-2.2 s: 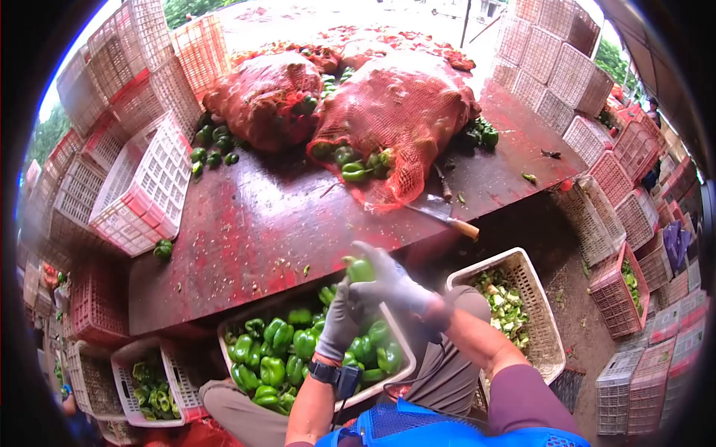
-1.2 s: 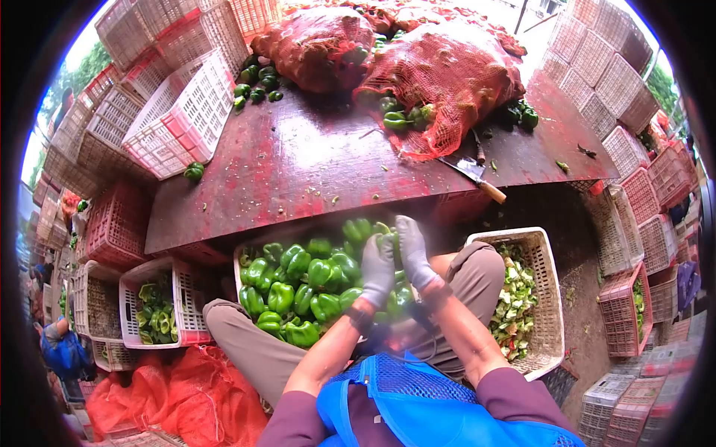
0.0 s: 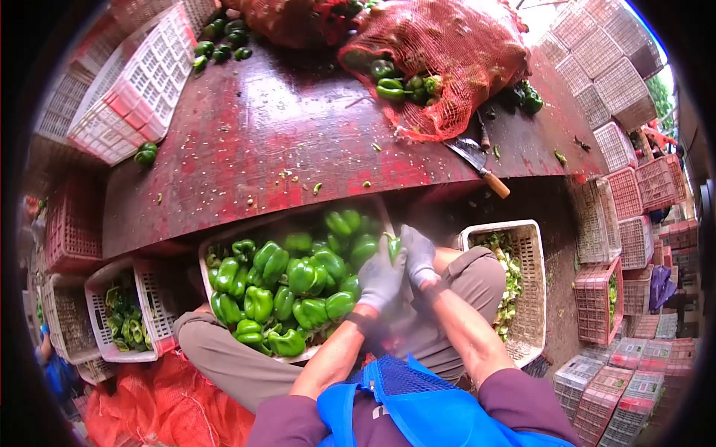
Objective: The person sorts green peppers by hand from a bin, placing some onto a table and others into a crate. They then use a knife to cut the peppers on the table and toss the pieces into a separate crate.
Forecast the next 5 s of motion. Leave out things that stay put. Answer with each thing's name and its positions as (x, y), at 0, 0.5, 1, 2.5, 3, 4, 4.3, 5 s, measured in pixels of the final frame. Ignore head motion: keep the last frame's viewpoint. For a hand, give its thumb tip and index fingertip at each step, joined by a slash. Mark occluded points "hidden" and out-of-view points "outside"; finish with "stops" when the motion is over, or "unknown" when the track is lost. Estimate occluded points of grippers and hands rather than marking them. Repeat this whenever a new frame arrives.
green bell pepper: (394, 247) (373, 263) (368, 277) (357, 302) (393, 289) hidden hidden hidden
left hand: (404, 250)/(383, 238) (387, 278)/(369, 246) (384, 300)/(373, 257) (356, 302)/(363, 295) (387, 288)/(392, 282) (408, 280)/(407, 254) stops
right hand: (401, 227)/(401, 237) (383, 248)/(382, 244) (377, 259)/(377, 264) (363, 321)/(367, 313) (414, 295)/(408, 283) (504, 306)/(513, 295) (512, 249)/(516, 237) (412, 86)/(413, 79)

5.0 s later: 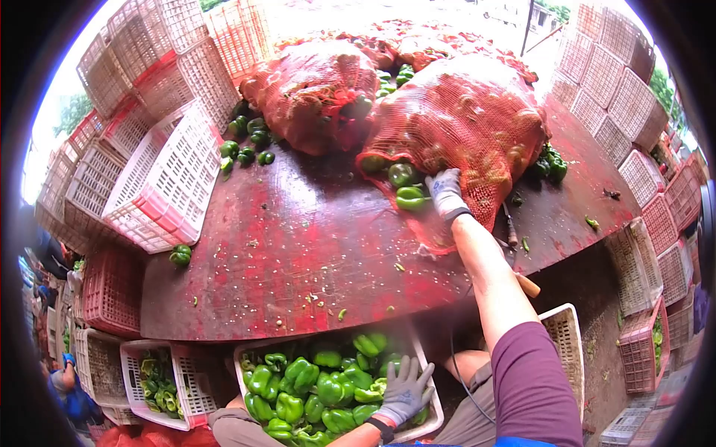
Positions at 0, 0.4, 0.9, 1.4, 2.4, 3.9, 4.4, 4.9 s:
green bell pepper: (434, 183) (400, 239) (416, 395) (420, 359) (401, 399) (387, 404) (386, 421) (395, 401)
green bell pepper with long stem: (412, 198) (381, 217) stops
left hand: (432, 388)/(431, 365) (432, 389)/(427, 364) (416, 386)/(408, 368) (422, 361)/(411, 358) (417, 397)/(387, 369) (392, 398)/(377, 372) (385, 413)/(391, 392) (399, 406)/(390, 383)
right hand: (433, 187)/(433, 178) (406, 258)/(410, 225) (431, 381)/(435, 359) (430, 347)/(430, 347) (430, 373)/(410, 370) (399, 404)/(396, 377) (399, 418)/(396, 396) (395, 381)/(400, 367)

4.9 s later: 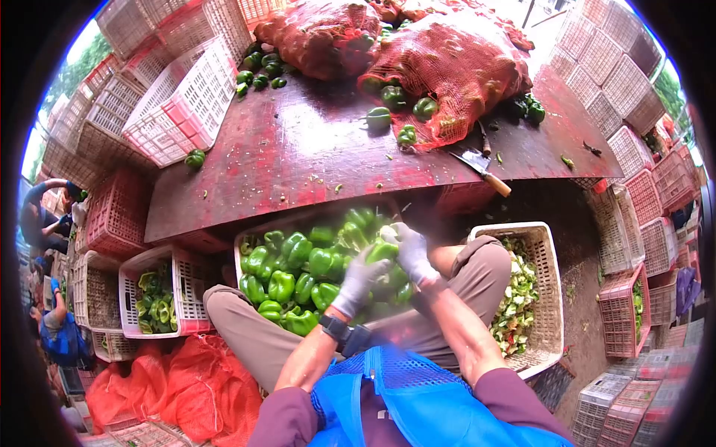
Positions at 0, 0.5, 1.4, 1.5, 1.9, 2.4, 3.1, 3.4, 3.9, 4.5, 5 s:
green bell pepper: (381, 251) (319, 227) hidden hidden hidden hidden hidden hidden hidden hidden hidden
small broken green pepper: (406, 136) (406, 136) (406, 136) (406, 136) (405, 135) (355, 196) (360, 249) (358, 260) (364, 262) hidden hidden
left hand: (384, 261)/(377, 244) (323, 242)/(315, 212) (358, 238)/(342, 215) (358, 239)/(342, 215) (358, 239)/(343, 216) (334, 215)/(335, 208) (349, 245)/(358, 242) (345, 248)/(359, 251) (350, 256)/(356, 254) (362, 268)/(354, 239) (361, 266)/(354, 241)
right hand: (382, 241)/(386, 231) (410, 214)/(408, 208) (503, 221)/(505, 210) (465, 179)/(465, 167) (399, 130)/(405, 125) (357, 205)/(365, 161) (357, 256)/(353, 236) (353, 268)/(357, 250) (375, 247)/(366, 248) (508, 232)/(516, 224) (418, 126)/(415, 109)

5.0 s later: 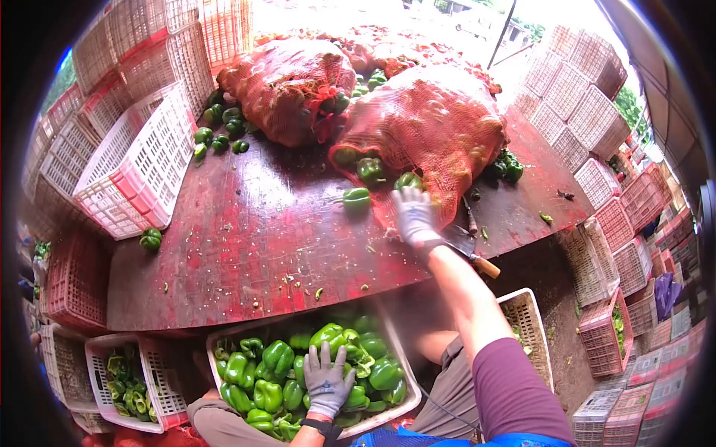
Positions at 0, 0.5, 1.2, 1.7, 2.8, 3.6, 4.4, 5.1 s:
green bell pepper: (408, 183) (406, 185) (386, 212) (367, 203) (403, 339) (382, 358) (352, 367) (358, 377)
left hand: (353, 373)/(342, 350) (353, 372)/(342, 349) (358, 354)/(345, 335) (359, 363)/(355, 348) (406, 347)/(396, 351) (391, 367)/(380, 351) (336, 365)/(358, 358) (369, 383)/(362, 383)
right hand: (401, 209)/(399, 190) (419, 210)/(419, 190) (383, 276)/(387, 258) (377, 211)/(377, 192) (408, 331)/(408, 333) (392, 344)/(387, 348) (357, 346)/(369, 317) (375, 387)/(371, 382)

